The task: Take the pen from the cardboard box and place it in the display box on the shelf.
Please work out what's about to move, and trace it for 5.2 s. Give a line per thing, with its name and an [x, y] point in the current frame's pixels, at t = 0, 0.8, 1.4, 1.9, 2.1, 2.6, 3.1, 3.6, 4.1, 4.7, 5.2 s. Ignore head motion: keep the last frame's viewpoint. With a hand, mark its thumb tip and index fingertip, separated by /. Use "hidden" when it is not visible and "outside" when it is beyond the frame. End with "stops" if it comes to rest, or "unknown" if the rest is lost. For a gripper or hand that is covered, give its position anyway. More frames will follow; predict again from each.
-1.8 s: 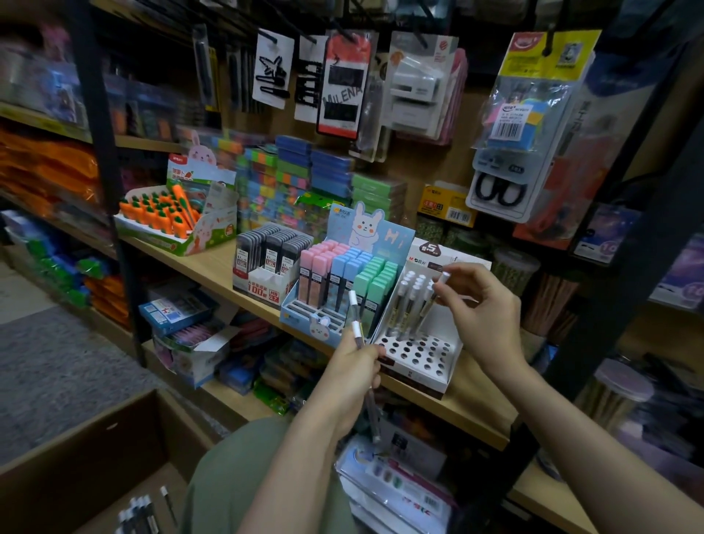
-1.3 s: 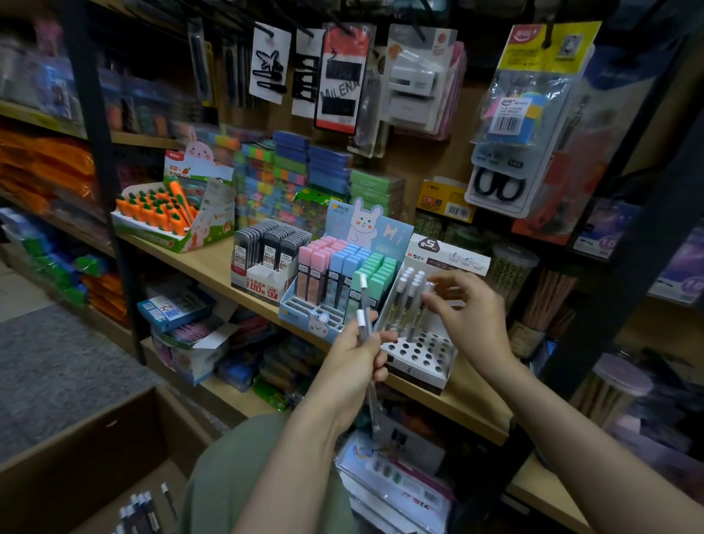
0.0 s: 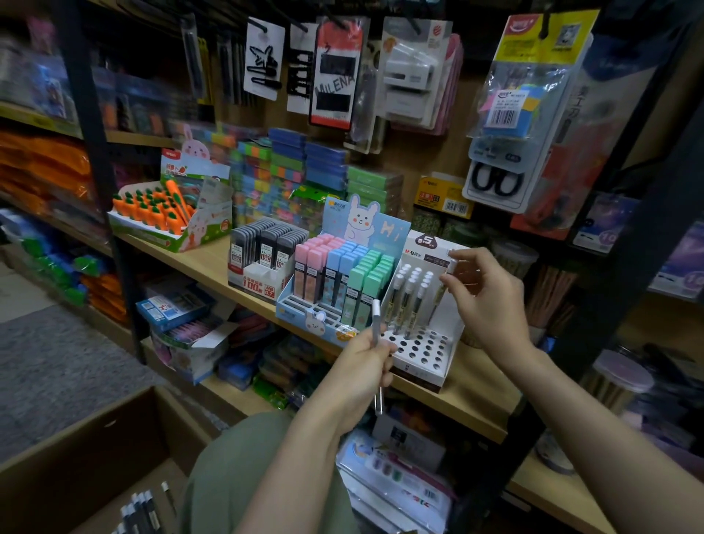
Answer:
white-capped pen: [377, 356] [380, 324] [394, 314] [438, 295] [442, 298] [443, 300] [434, 306] [426, 314] hidden hidden hidden
left hand: [387, 341]/[400, 332] [383, 331]/[396, 322] [394, 326]/[399, 318] [401, 332]/[391, 322] [401, 336]/[362, 316] [405, 341]/[366, 325] [406, 342]/[369, 326] [377, 323]/[363, 310] [109, 526]/outside outside outside/[134, 533]
right hand: [442, 278]/[448, 256] [439, 270]/[443, 261] [423, 283]/[422, 264] [444, 280]/[451, 261] [448, 281]/[455, 264] [450, 280]/[458, 272] [435, 289]/[442, 283] [435, 296]/[432, 282] [150, 474]/[148, 474] [153, 519]/[175, 489] [156, 523]/[168, 519]

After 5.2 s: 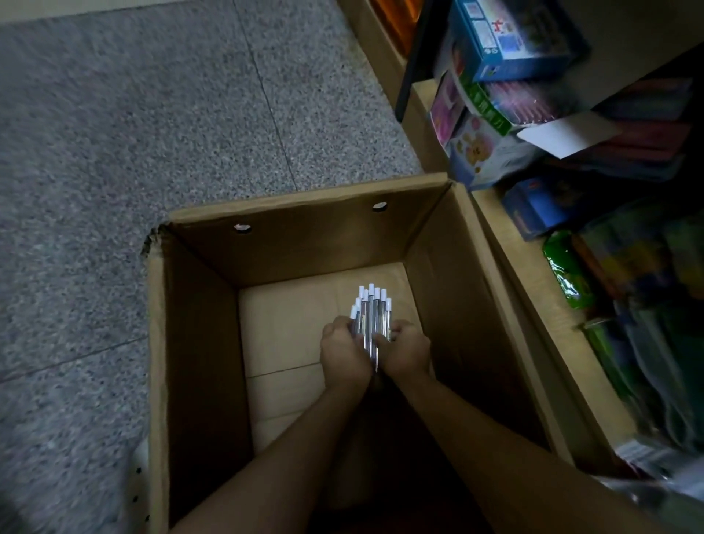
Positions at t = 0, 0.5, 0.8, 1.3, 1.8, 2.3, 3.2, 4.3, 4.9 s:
white-capped pen: hidden [424, 363] [551, 469] hidden hidden hidden hidden hidden hidden
white-capped pen: hidden [414, 348] [508, 423] hidden hidden hidden hidden hidden hidden
white-capped pen: hidden [368, 356] [435, 440] hidden hidden hidden hidden hidden hidden
white-capped pen: hidden [355, 358] [421, 419] hidden hidden hidden hidden hidden hidden
left hand: [354, 335]/[354, 324] [378, 323]/[388, 342] [531, 393]/[539, 395] unknown
right hand: [376, 332]/[385, 332] [406, 353]/[402, 352] [516, 461]/[499, 422] unknown

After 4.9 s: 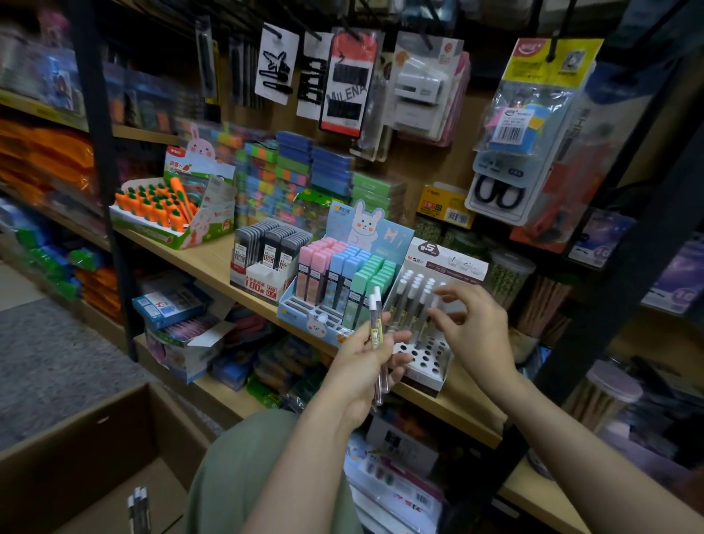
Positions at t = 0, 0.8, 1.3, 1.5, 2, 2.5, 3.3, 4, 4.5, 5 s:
white-capped pen: [381, 341] [452, 301] [442, 306] [442, 308] [444, 305] [438, 315] hidden hidden hidden hidden
white-capped pen: [375, 349] [377, 344] [391, 343] [384, 349] [382, 340] [384, 338] [410, 315] [446, 311] [440, 314] [446, 317]
left hand: [394, 336]/[395, 317] [392, 333]/[407, 325] [391, 339]/[396, 323] [390, 345]/[387, 323] [384, 349]/[385, 325] [385, 345]/[385, 323] [417, 337]/[413, 318] [419, 352]/[373, 320] [412, 350]/[373, 321] [413, 341]/[377, 313]
right hand: [430, 307]/[434, 290] [453, 285]/[461, 256] [447, 287]/[458, 270] [444, 292]/[455, 278] [453, 277]/[457, 277] [448, 290]/[449, 292] [412, 306]/[420, 285] [452, 299]/[460, 280] [452, 289]/[455, 288] [453, 303]/[456, 282]

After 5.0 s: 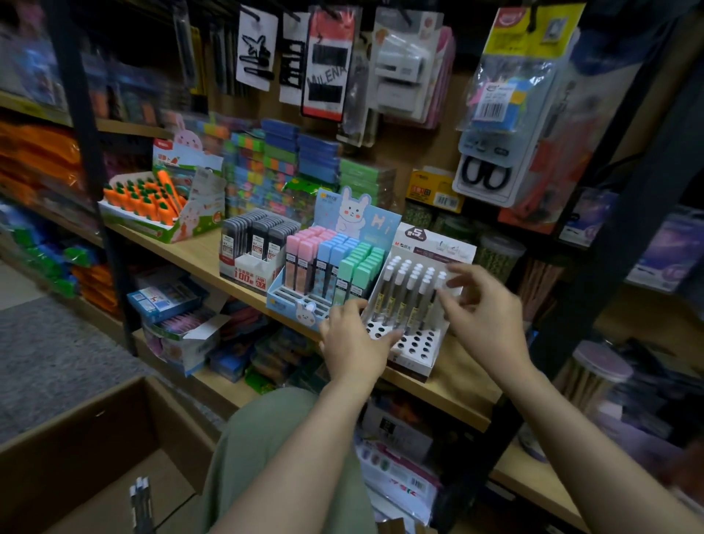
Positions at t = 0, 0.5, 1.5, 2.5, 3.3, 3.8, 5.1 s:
white-capped pen: hidden hidden hidden [117, 448] [430, 278] [428, 282] [429, 301]
white-capped pen: hidden hidden hidden [105, 446] [349, 277] [386, 301] [377, 317]
white-capped pen: hidden hidden hidden [95, 447] [347, 267] [383, 289] [367, 304]
white-capped pen: hidden hidden hidden [87, 462] [349, 301] [372, 322] [365, 340]
left hand: [401, 327]/[365, 300] [127, 447]/[130, 450] [118, 530]/[116, 519] [110, 444]/[113, 431] [356, 267]/[365, 280] [408, 293]/[408, 305] [379, 308]/[390, 298]
right hand: [439, 288]/[442, 266] [135, 422]/[138, 425] [130, 524]/[140, 513] [121, 457]/[122, 441] [416, 282]/[457, 212] [410, 289]/[449, 226] [436, 283]/[437, 270]

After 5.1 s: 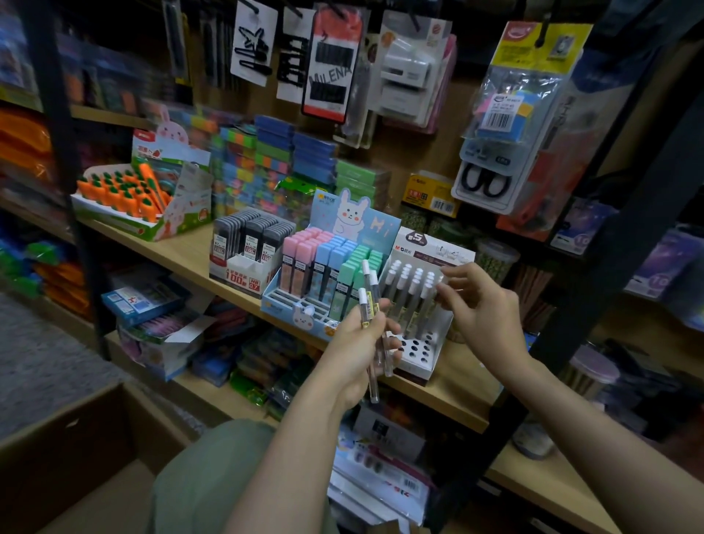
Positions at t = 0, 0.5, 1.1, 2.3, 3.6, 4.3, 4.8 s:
white-capped pen: [381, 322] [387, 314] [431, 288] [437, 309] hidden hidden hidden
white-capped pen: [371, 308] [382, 303] [362, 310] [372, 315] [460, 290] [447, 298] [441, 302]
white-capped pen: [368, 345] [371, 347] [353, 349] [367, 359] [371, 338] [385, 316] [386, 313]
left hand: [382, 312]/[394, 302] [392, 315]/[406, 312] [369, 315]/[385, 313] [375, 327]/[386, 318] [381, 308]/[394, 303] [389, 325]/[400, 310] [390, 331]/[396, 317]
right hand: [440, 288]/[441, 274] [434, 285]/[437, 273] [435, 269]/[445, 251] [446, 292]/[454, 286] [468, 266]/[474, 252] [460, 270]/[461, 265] [452, 275]/[455, 275]

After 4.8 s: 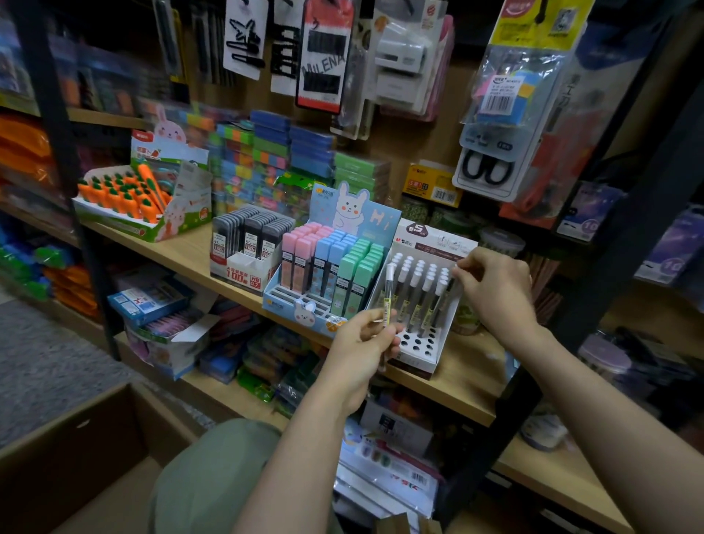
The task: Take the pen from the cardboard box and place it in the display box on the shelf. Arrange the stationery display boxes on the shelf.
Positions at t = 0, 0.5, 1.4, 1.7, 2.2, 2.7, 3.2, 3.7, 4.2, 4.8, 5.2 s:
white-capped pen: [387, 307] [385, 307] [459, 285] [450, 295] [448, 298] [448, 305] hidden hidden hidden hidden hidden
left hand: [391, 325]/[397, 311] [391, 323]/[385, 314] [394, 327]/[356, 309] [403, 332]/[359, 309] [403, 334]/[361, 311] [403, 334]/[364, 308] [411, 290]/[420, 248] [410, 284]/[424, 245] [220, 243]/[212, 201] [245, 234]/[246, 205] [266, 231]/[274, 200]
right hand: [454, 266]/[457, 266] [456, 271]/[455, 273] [462, 273]/[477, 249] [450, 281]/[461, 266] [457, 271]/[460, 274] [457, 292]/[460, 270] [424, 288]/[426, 251] [425, 273]/[422, 247] [262, 210]/[275, 191] [244, 228]/[265, 206] [307, 180]/[304, 177]

